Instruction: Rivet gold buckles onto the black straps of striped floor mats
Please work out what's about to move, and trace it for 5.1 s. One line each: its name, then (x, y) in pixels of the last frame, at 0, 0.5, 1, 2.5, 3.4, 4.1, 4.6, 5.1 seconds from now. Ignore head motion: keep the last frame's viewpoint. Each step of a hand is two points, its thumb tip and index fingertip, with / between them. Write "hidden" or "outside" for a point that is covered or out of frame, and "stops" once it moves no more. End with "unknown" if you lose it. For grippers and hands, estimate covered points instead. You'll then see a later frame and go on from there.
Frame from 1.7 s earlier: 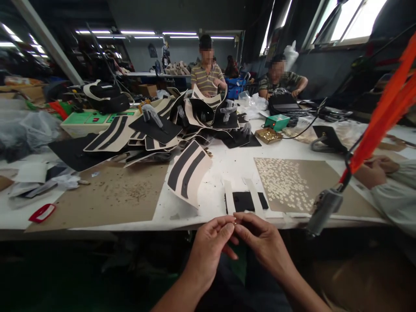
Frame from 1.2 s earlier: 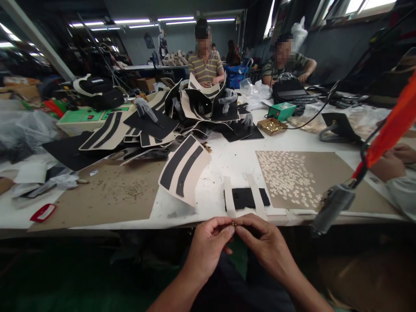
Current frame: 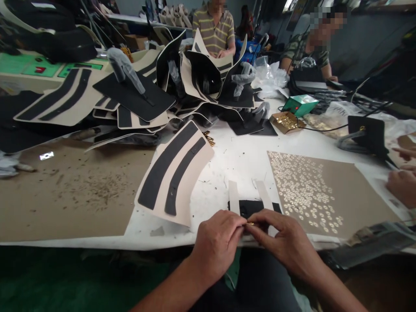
beige mat with black straps: (174, 172) (174, 172) (174, 172) (178, 171) outside (255, 284) (249, 266) (249, 254)
small gold buckle: (249, 224) (245, 213) (245, 212) (241, 209) (241, 209) (241, 209) (241, 209) hidden
left hand: (238, 228)/(247, 226) (237, 226)/(241, 219) (244, 233)/(244, 212) (172, 206)/(157, 185) unknown
right hand: (248, 226)/(248, 228) (244, 214)/(244, 216) (248, 218)/(243, 212) (259, 243)/(253, 226) outside (261, 246)/(251, 231) (258, 236)/(254, 240) (257, 215)/(253, 216)

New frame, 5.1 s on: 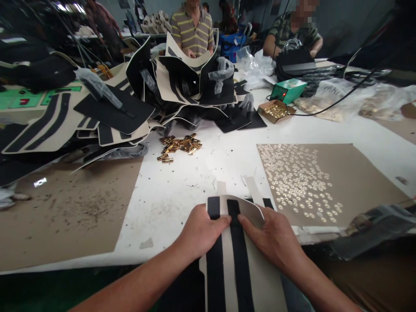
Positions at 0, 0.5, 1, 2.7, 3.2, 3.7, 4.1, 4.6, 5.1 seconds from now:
beige mat with black straps: (239, 257) (240, 257) (242, 257) hidden hidden (243, 225) (245, 244) (244, 265) (246, 269)
right hand: (243, 216)/(241, 218) (241, 210)/(239, 211) (241, 208)/(241, 209) (364, 201)/(359, 198) (346, 192)/(345, 195) (369, 219)/(355, 204) (366, 225)/(362, 225) (369, 230)/(361, 230) (284, 243)/(276, 234)

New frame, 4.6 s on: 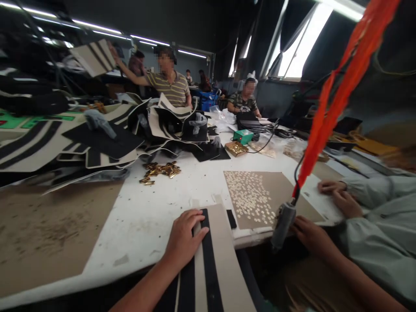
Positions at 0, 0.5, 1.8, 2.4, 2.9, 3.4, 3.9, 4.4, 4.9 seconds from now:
beige mat with black straps: (211, 263) (212, 263) (209, 267) (210, 269) (208, 263) (210, 264) (208, 261) (204, 257) (204, 256)
grey electric screwdriver: (283, 225) (283, 225) (283, 225) (283, 225) (283, 225) (278, 225) (241, 186) (224, 190) (214, 192)
right hand: (288, 225)/(287, 228) (236, 235)/(233, 233) (204, 222)/(207, 227) (204, 222)/(207, 225) (228, 230)/(228, 230) (279, 249)/(270, 233) (221, 192)/(225, 195) (201, 196)/(206, 199) (191, 205)/(197, 208)

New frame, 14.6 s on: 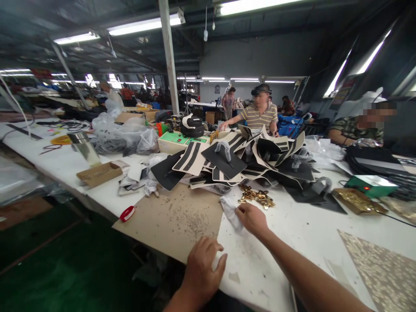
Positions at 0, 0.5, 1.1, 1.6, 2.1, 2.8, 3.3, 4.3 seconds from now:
small translucent plastic bag: (231, 209) (234, 202) (241, 188) (246, 197) (241, 200) (243, 202) (247, 213) (242, 206)
right hand: (237, 210)/(238, 215) (240, 193)/(240, 199) (255, 167)/(253, 173) (236, 213)/(239, 215) (243, 213)/(246, 217) (239, 216)/(244, 219) (242, 193)/(247, 203) (241, 211)/(240, 208)

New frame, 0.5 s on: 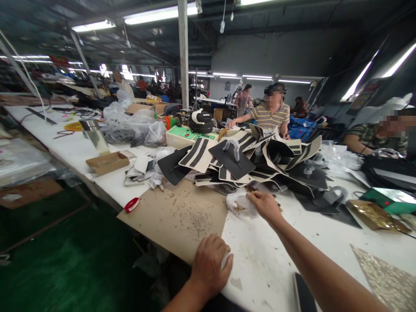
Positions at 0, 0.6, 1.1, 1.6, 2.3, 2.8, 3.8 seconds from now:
small translucent plastic bag: (240, 204) (250, 190) (253, 199) (248, 202) (249, 204) (254, 217) (248, 209)
bunch of gold buckles: hidden (241, 213) (234, 218) stops
right hand: (247, 194)/(247, 201) (268, 169)/(264, 176) (241, 215)/(244, 218) (248, 216)/(252, 221) (245, 219)/(250, 222) (251, 195)/(255, 206) (247, 214)/(246, 210)

